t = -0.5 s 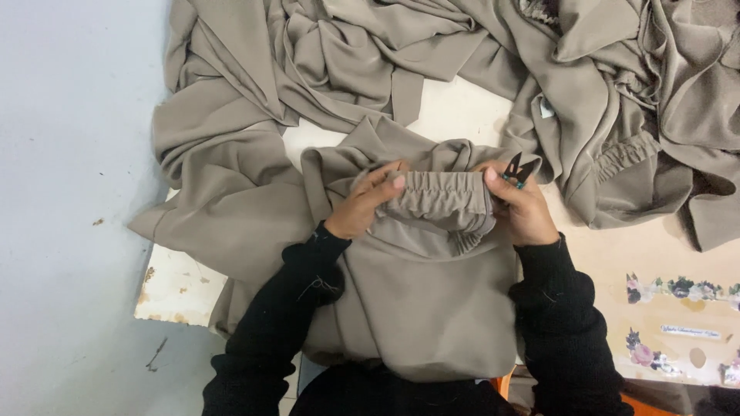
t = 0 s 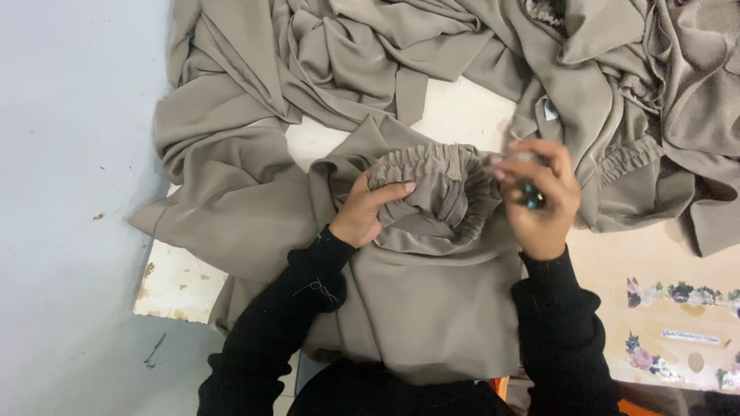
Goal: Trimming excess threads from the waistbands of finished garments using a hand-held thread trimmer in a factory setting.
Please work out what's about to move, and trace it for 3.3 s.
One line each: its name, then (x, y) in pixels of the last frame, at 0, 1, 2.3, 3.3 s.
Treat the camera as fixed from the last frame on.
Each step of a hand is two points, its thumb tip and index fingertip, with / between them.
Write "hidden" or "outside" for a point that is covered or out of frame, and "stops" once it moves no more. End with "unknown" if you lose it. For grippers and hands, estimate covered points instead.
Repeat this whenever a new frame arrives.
black thread snips: (530, 194) (585, 147) (581, 186) (459, 240)
left hand: (413, 187)/(413, 168) (393, 181)/(394, 158) (382, 186)/(400, 151) (422, 198)/(405, 201)
right hand: (498, 166)/(498, 162) (576, 144)/(588, 124) (543, 160)/(536, 181) (443, 228)/(437, 230)

